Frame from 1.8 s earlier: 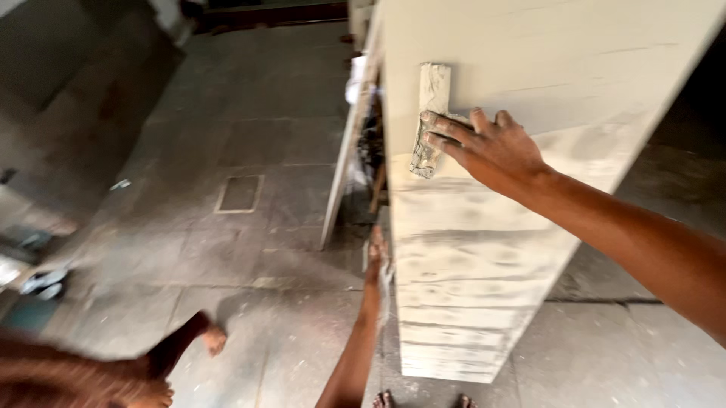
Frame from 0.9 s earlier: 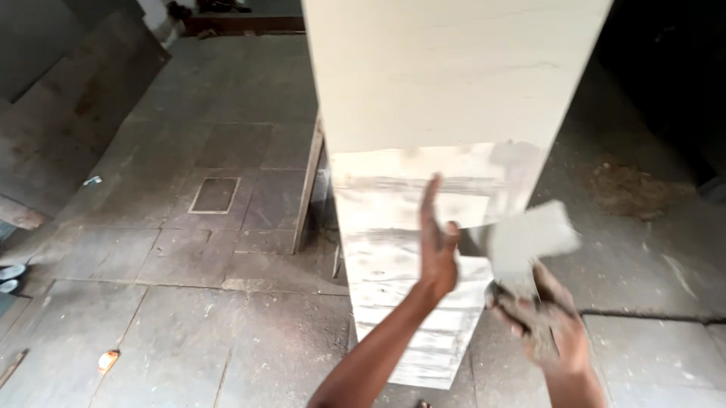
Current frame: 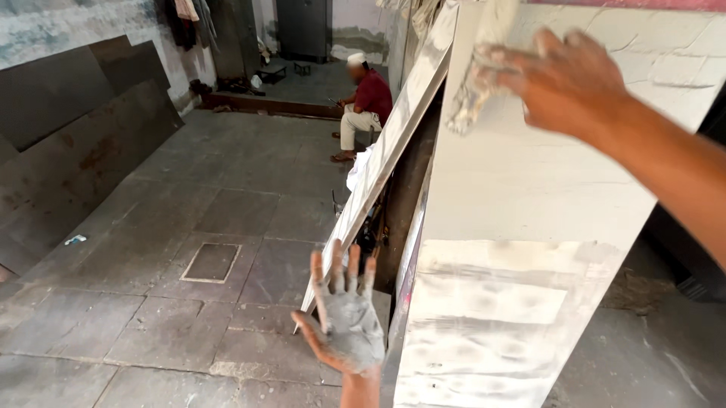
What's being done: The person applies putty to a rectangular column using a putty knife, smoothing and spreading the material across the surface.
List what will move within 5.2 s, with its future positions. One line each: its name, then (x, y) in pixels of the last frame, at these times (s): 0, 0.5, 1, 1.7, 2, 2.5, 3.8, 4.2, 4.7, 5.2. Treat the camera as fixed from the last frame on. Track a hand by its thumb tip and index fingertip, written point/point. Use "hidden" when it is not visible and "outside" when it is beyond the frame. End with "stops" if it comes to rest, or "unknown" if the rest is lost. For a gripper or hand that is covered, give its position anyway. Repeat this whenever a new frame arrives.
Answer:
putty knife: (485, 63) (546, 76) (702, 212) (565, 366) (409, 383) outside (647, 263) (594, 376) (462, 321) (454, 115)
left hand: (286, 317)/(315, 252) (386, 312)/(404, 263) (484, 313)/(463, 275) (513, 338)/(466, 262) (383, 363)/(383, 282) (403, 344)/(408, 347) (369, 362)/(367, 346) (597, 363)/(539, 297) (287, 332)/(344, 272) (314, 309)/(358, 265)
right hand: (541, 101)/(480, 77) (607, 101)/(557, 81) (725, 261)/(723, 230) outside/(544, 378) outside/(415, 391) outside (667, 290)/(637, 277) outside/(605, 387) (495, 360)/(450, 317) (506, 144)/(460, 128)

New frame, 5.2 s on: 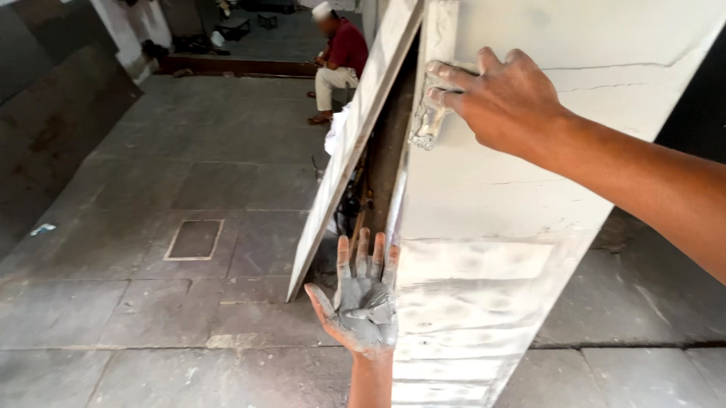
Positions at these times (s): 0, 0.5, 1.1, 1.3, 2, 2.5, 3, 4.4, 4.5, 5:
putty knife: (438, 75) (718, 115) (552, 349) (570, 316) (452, 349) (523, 360) (610, 242) (365, 326) (394, 273) outside
left hand: (305, 287)/(346, 238) (381, 280)/(406, 245) (519, 253)/(492, 246) (528, 268)/(476, 220) (432, 296)/(430, 300) (394, 273)/(379, 305) (291, 345)/(306, 345) (149, 321)/(207, 261) (134, 333)/(191, 278) (227, 323)/(263, 285)
right hand: (493, 104)/(445, 88) outside/(696, 123) (582, 379)/(547, 359) (594, 363)/(563, 329) (465, 389)/(444, 362) (526, 406)/(511, 396) (567, 254)/(614, 250) (388, 362)/(366, 332) (407, 296)/(396, 279) outside

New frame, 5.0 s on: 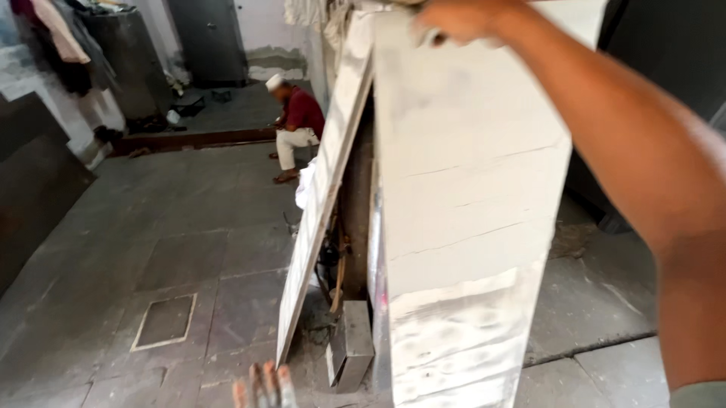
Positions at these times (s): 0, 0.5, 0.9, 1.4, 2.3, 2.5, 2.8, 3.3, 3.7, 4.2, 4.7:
putty knife: (417, 11) (612, 193) (595, 119) (553, 317) (450, 317) (432, 271) (418, 275) (587, 265) (576, 313) (440, 336) (387, 165)
left hand: (229, 407)/(260, 356) outside/(311, 365) outside/(410, 379) (474, 297)/(493, 243) (324, 313)/(316, 299) (317, 358)/(318, 344) (322, 404)/(326, 389) outside (525, 330)/(479, 303) (350, 338)/(363, 267) (302, 332)/(325, 279)
right hand: (432, 36)/(424, 25) (667, 195)/(617, 192) (593, 153)/(594, 120) (602, 329)/(581, 326) (486, 348)/(449, 316) (469, 283)/(431, 281) (460, 290)/(426, 283) (605, 279)/(578, 274) (608, 356)/(580, 325) (463, 372)/(438, 325) (425, 181)/(388, 173)

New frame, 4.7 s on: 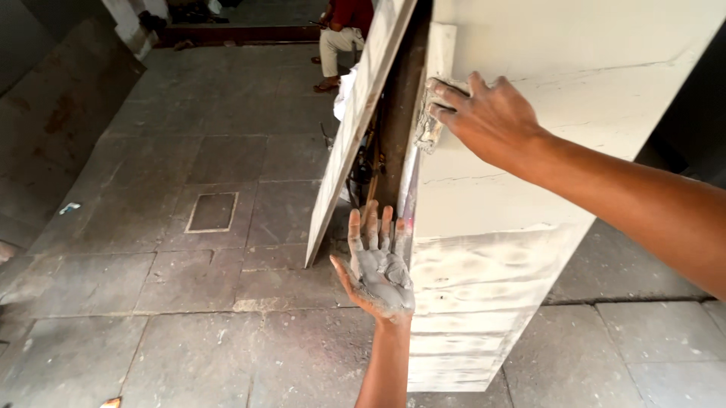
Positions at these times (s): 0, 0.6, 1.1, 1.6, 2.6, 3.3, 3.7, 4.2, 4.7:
putty knife: (438, 91) outside (548, 308) (516, 304) (625, 304) (506, 225) (355, 207) (340, 321) (426, 199)
left hand: (329, 259)/(356, 210) (420, 277)/(432, 233) (560, 236)/(532, 228) (515, 292)/(470, 210) (519, 265)/(478, 246) (316, 392)/(321, 377) outside/(267, 386) (291, 323)/(290, 258) (154, 357)/(195, 250)
right hand: (480, 114)/(438, 101) outside/(708, 150) (580, 347)/(542, 324) (534, 358)/(506, 306) (636, 334)/(608, 317) (458, 247)/(512, 231) (336, 230)/(353, 214) (355, 379)/(340, 330) (476, 228)/(421, 205)

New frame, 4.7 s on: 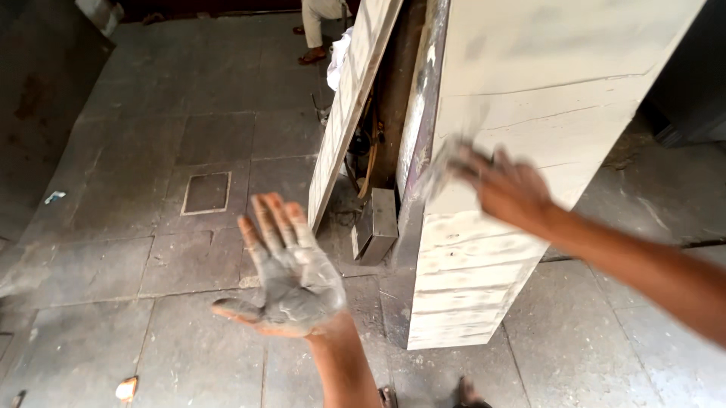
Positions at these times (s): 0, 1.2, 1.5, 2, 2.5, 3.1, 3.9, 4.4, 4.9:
putty knife: (454, 156) (579, 264) (563, 296) (500, 271) (540, 255) outside outside (349, 35) (482, 194)
left hand: (215, 315)/(240, 213) (574, 236)/(541, 223) (541, 213)/(482, 187) (475, 240)/(460, 185) (540, 177)/(513, 188) (372, 193)/(353, 182) (292, 196)/(313, 179) (290, 120)/(256, 83) (422, 181)/(398, 96)
right hand: (504, 181)/(448, 163) (607, 294)/(565, 271) (602, 336)/(552, 310) (523, 315)/(497, 263) (569, 274)/(532, 261) outside outside (375, 106)/(375, 40) (498, 227)/(477, 181)

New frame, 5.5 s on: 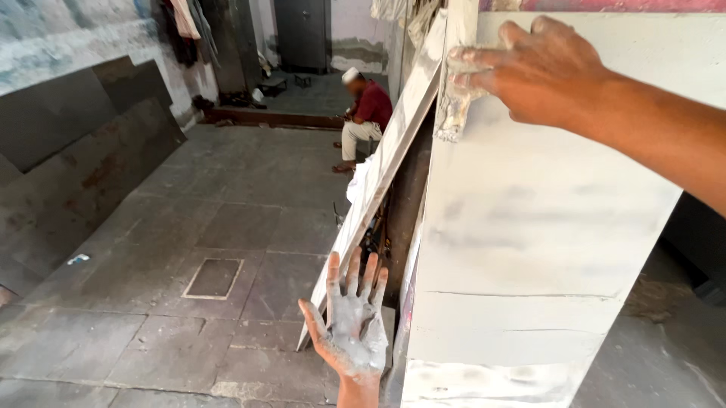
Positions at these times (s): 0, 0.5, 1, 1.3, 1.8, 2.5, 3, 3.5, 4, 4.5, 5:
putty knife: (458, 70) outside (617, 336) (522, 397) (407, 349) (494, 18) (725, 131) (578, 342) (467, 397) (473, 185) (540, 166)
left hand: (297, 302)/(336, 253) (337, 306)/(373, 260) (600, 336)/(554, 277) (552, 314)/(503, 264) (285, 391)/(306, 297) (250, 340)/(299, 276) (319, 326)/(361, 289) (452, 286)/(512, 243) (466, 326)/(467, 338) (319, 313)/(336, 299) (334, 346)/(350, 335)
right hand: (525, 78)/(461, 82) outside/(702, 86) (627, 388)/(618, 354) outside/(534, 387) (430, 396)/(393, 350) (524, 65)/(510, 23) (718, 171)/outside (623, 370)/(587, 357) outside (536, 213)/(467, 200) (608, 195)/(537, 188)

